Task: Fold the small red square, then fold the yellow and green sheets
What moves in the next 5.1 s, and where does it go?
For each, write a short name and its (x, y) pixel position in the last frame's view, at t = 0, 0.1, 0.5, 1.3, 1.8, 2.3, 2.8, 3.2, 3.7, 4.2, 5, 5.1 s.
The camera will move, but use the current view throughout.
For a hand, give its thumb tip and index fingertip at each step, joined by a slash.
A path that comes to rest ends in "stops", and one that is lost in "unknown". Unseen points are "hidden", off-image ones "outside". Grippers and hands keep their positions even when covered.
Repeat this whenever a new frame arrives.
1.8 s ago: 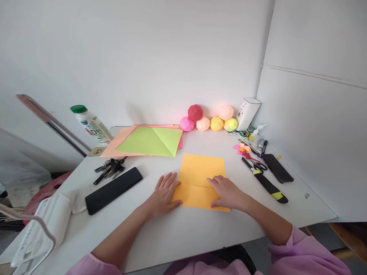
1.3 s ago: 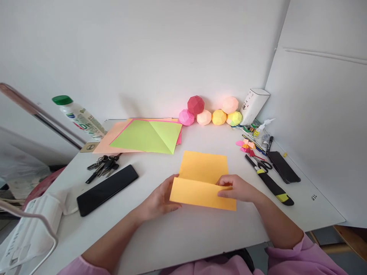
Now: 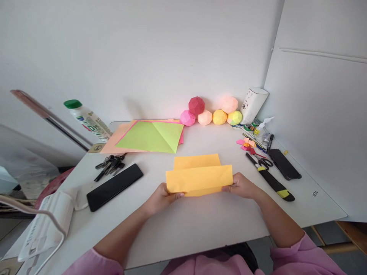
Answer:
yellow paper sheet: (199, 177) (199, 176) (201, 178) (200, 180) (206, 188) (207, 186) (204, 186) stops
left hand: (183, 193)/(184, 194) (180, 184)/(182, 192) (181, 187)/(184, 189) (182, 186)/(182, 182) (185, 189)/(184, 172) (208, 228)/(207, 199) (208, 233)/(204, 201) (210, 237)/(204, 203) (211, 239)/(205, 205) (210, 238)/(205, 206) (209, 240)/(201, 207) (209, 240)/(201, 207)
right hand: (221, 188)/(221, 191) (221, 185)/(222, 189) (222, 182)/(220, 188) (222, 179)/(219, 182) (200, 176)/(201, 170) (200, 168)/(202, 171) (200, 169)/(202, 170) (199, 168)/(202, 171) (201, 168)/(196, 166) (207, 169)/(193, 168) stops

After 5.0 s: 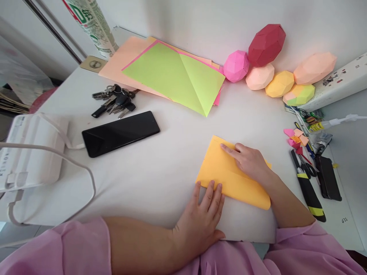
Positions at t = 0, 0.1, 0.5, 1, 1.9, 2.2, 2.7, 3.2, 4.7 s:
yellow paper sheet: (233, 173) (233, 173) (233, 173) (233, 173) (236, 175) (236, 174) (233, 174) (236, 174) (226, 182)
left hand: (228, 234)/(224, 196) (227, 234)/(224, 196) (227, 234)/(224, 196) (226, 233)/(224, 196) (202, 175)/(202, 183) (208, 174)/(201, 168) (200, 182)/(211, 155) (196, 179)/(210, 154) (203, 204)/(195, 178)
right hand: (240, 155)/(221, 146) (240, 155)/(221, 146) (240, 154)/(222, 147) (241, 155)/(221, 146) (238, 155)/(221, 147) (237, 155)/(220, 147) (237, 156)/(220, 146) (239, 154)/(229, 145) (264, 193)/(269, 183)

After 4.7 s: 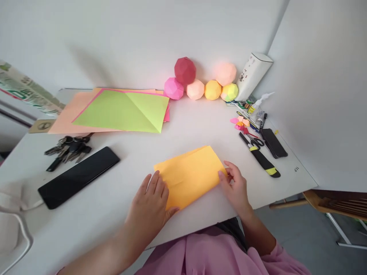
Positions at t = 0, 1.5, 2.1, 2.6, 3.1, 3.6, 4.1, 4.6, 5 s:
left hand: (177, 205)/(165, 186) (195, 180)/(204, 171) (199, 185)/(207, 168) (206, 194)/(207, 170) (205, 194)/(206, 170) (205, 194)/(206, 170) (205, 194)/(206, 171) (198, 186)/(201, 174) (185, 196)/(188, 179)
right hand: (221, 173)/(224, 163) (223, 178)/(216, 174) (225, 186)/(230, 170) (223, 184)/(228, 172) (226, 185)/(228, 173) (227, 187)/(234, 171) (231, 181)/(232, 169) (211, 183)/(206, 169) (212, 181)/(206, 168)

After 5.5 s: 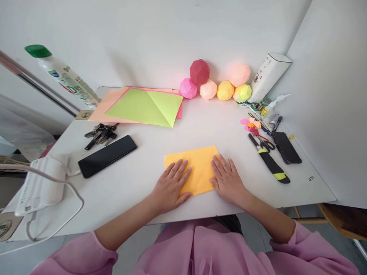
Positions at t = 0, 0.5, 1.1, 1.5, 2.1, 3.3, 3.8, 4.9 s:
yellow paper sheet: (194, 172) (193, 171) (199, 164) (199, 163) (198, 161) (199, 159) (200, 161) (201, 162)
left hand: (192, 193)/(192, 169) (192, 194)/(191, 169) (190, 182)/(191, 163) (177, 183)/(182, 165) (172, 172)/(179, 164) (165, 181)/(172, 186) (163, 182)/(172, 186) (168, 152)/(177, 156)
right hand: (210, 177)/(210, 162) (208, 183)/(208, 166) (212, 181)/(204, 178) (185, 182)/(188, 164) (226, 177)/(215, 166) (200, 184)/(190, 181) (229, 188)/(218, 182) (210, 156)/(210, 146)

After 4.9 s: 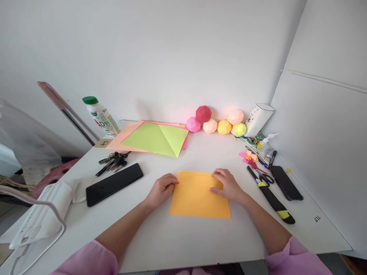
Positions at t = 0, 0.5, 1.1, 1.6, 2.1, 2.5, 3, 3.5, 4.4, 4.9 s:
yellow paper sheet: (201, 194) (201, 194) (204, 189) (201, 185) (198, 197) (196, 199) (194, 199) (197, 192) (201, 180) (201, 182)
left hand: (171, 182)/(178, 186) (175, 186)/(183, 181) (180, 198)/(189, 189) (192, 201)/(195, 200) (178, 179)/(184, 178) (178, 182)/(173, 164) (184, 198)/(188, 184) (184, 191)/(188, 190) (182, 190)/(182, 194) (181, 191)/(182, 190)
right hand: (210, 188)/(210, 177) (209, 194)/(211, 177) (220, 184)/(224, 186) (204, 224)/(190, 208) (215, 191)/(208, 188) (199, 209)/(195, 192) (200, 225)/(195, 203) (201, 231)/(190, 219) (221, 188)/(220, 191) (216, 188)/(212, 180)

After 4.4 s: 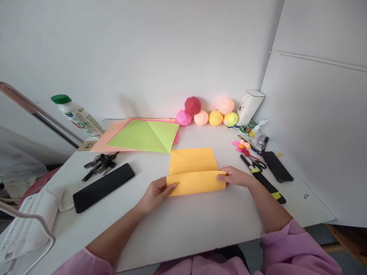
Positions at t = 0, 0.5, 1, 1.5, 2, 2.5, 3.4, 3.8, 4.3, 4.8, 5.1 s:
yellow paper sheet: (195, 173) (196, 175) (200, 178) (205, 178) (203, 176) (202, 175) (202, 176) (202, 176) (203, 176) stops
left hand: (176, 185)/(177, 188) (175, 185)/(176, 184) (178, 188)/(182, 177) (200, 223)/(203, 201) (198, 223)/(199, 198) (199, 222)/(199, 198) (199, 222)/(194, 196) (197, 216)/(187, 193) (180, 192)/(181, 197) (176, 187)/(177, 188) (172, 189)/(177, 185)
right hand: (215, 178)/(215, 181) (211, 179)/(207, 171) (200, 189)/(187, 185) (201, 184)/(191, 180) (200, 183)/(190, 182) (201, 183)/(190, 183) (200, 183)/(189, 183) (200, 184)/(189, 182) stops

